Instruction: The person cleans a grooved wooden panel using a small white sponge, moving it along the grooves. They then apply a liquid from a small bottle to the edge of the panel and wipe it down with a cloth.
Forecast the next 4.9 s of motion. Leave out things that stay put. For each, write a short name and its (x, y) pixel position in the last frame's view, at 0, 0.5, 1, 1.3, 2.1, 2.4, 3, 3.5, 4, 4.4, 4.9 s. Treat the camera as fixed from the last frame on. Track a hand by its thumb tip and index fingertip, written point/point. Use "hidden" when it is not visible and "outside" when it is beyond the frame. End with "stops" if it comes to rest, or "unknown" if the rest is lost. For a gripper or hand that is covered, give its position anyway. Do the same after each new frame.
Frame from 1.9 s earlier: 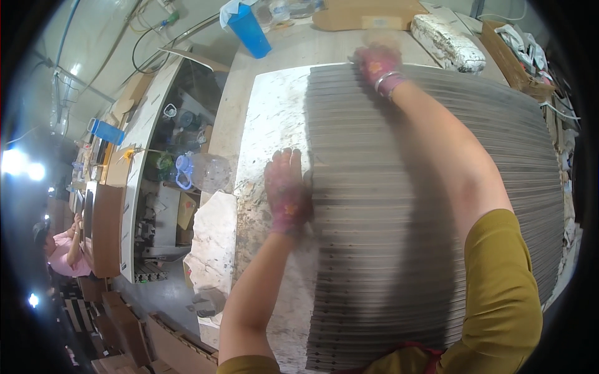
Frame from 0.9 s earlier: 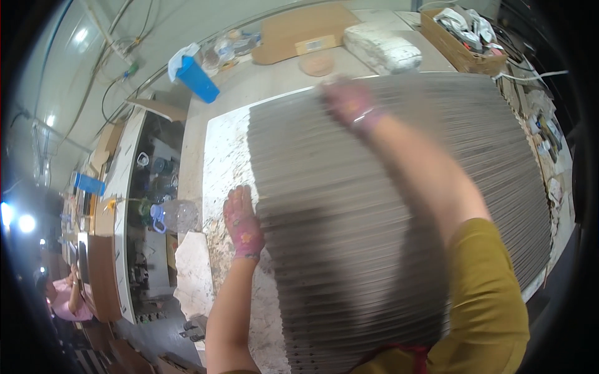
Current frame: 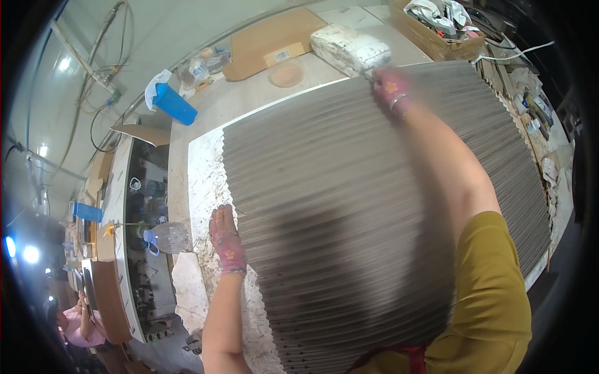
small white sponge: (369, 74) (366, 75) hidden hidden (435, 104) (248, 158) (249, 167) (223, 156) (250, 122) (309, 112) (303, 165)
left hand: (227, 226)/(227, 207) (228, 226)/(227, 208) (223, 227)/(222, 212) (224, 223)/(222, 209) (242, 219)/(230, 206) stops
right hand: (374, 83)/(377, 79) (372, 87)/(374, 81) (350, 102)/(348, 93) (384, 96)/(381, 89) (443, 114)/(441, 97) (275, 164)/(266, 151) (268, 174)/(259, 162) (234, 156)/(232, 151) (264, 130)/(260, 117) (326, 120)/(318, 102) (325, 177)/(320, 164)

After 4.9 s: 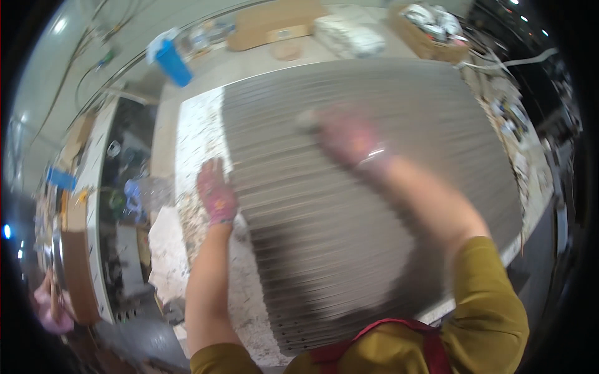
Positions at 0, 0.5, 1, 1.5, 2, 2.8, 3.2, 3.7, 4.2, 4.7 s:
small white sponge: (307, 120) (416, 110) (429, 117) (460, 115) (469, 116) (475, 122) (344, 100) (475, 93) (466, 107) (511, 156)
left hand: (229, 179)/(219, 160) (229, 175)/(221, 156) (229, 283)/(234, 275) (318, 349)/(309, 334) (381, 326)/(378, 310) (403, 319)/(396, 301) (388, 325)/(371, 308) (378, 331)/(366, 311) (397, 323)/(368, 312) (385, 322)/(382, 303)
right hand: (327, 133)/(323, 122) (425, 126)/(425, 118) (442, 131)/(443, 125) (469, 128)/(466, 122) (486, 124)/(480, 119) (489, 135)/(488, 125) (377, 113)/(375, 98) (479, 97)/(478, 96) (484, 121)/(483, 109) (517, 162)/(518, 155)

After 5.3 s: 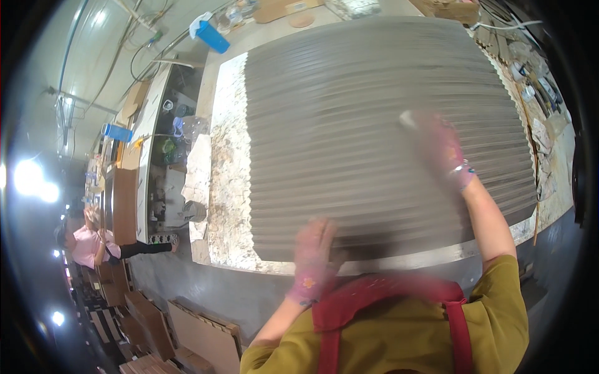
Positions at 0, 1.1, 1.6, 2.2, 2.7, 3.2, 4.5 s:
small white sponge: (408, 120) (342, 121) (439, 110) (365, 132) (439, 119) (399, 149) (399, 149)
left hand: (340, 254)/(332, 223) (287, 255)/(258, 230) (289, 255)/(260, 229) (284, 255)/(257, 230) (254, 239)/(244, 224) (248, 109)/(247, 108) (244, 115)/(243, 109)
right hand: (418, 135)/(416, 117) (349, 134)/(350, 122) (446, 125)/(448, 108) (374, 151)/(370, 133) (437, 132)/(440, 115) (479, 127)/(483, 111) (505, 78)/(506, 79)

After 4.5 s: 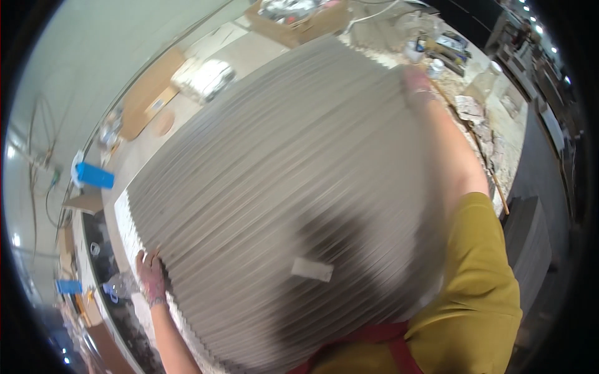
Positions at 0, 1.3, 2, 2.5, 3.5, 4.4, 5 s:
long grey wooden strip: hidden (179, 109) outside outside (271, 323) (384, 301) (393, 289)
grooved panel of stacked grey wooden strips: (290, 201) (290, 201) (290, 201) (300, 199) (295, 182) (300, 173) (300, 173)

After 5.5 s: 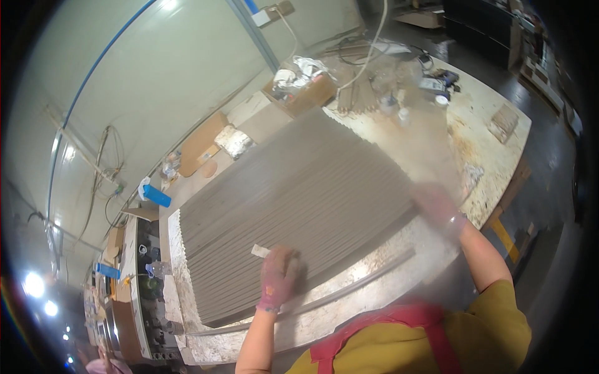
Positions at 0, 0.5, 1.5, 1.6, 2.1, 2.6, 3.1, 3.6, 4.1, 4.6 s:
left hand: (298, 264)/(293, 254) (310, 244)/(299, 227) (307, 253)/(298, 238) (307, 254)/(299, 238) (307, 256)/(299, 240) (308, 255)/(298, 241) (308, 256)/(300, 240) (307, 256)/(301, 238) (308, 255)/(301, 239) (313, 229)/(311, 212)
right hand: (414, 199)/(412, 193) (357, 119)/(349, 107) (316, 91)/(318, 91) (318, 96)/(318, 92) (322, 101)/(320, 96) (321, 104)/(318, 97) (325, 86)/(320, 74) (324, 82)/(326, 79) (325, 80)/(327, 79) (324, 93)/(328, 88)

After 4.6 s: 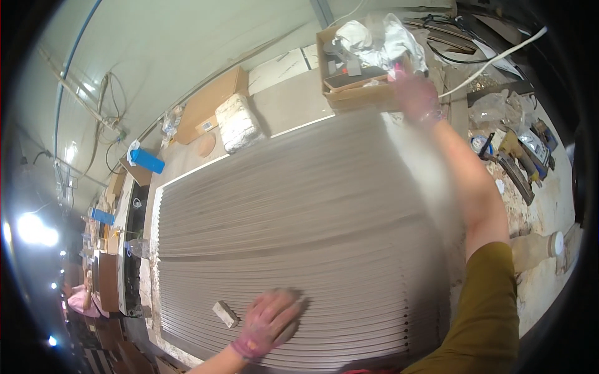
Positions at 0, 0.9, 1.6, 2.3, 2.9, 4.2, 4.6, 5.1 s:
small white bottle with pink cap: hidden hidden hidden (411, 66) (385, 86) (115, 316) (117, 324) outside
crumpled white cloth: (402, 42) (422, 54) (447, 68) (452, 88) stops
left hand: (293, 320)/(300, 301) (384, 123)/(380, 94) (387, 122)/(380, 94) (387, 122)/(381, 94) (379, 101)/(365, 76) (110, 327)/(109, 299) (107, 327)/(109, 309) outside
right hand: (396, 86)/(404, 79) (409, 104)/(406, 96) (411, 68)/(412, 67) (423, 63)/(421, 53) (408, 81)/(400, 76) (310, 347)/(302, 319) outside/(356, 351) outside

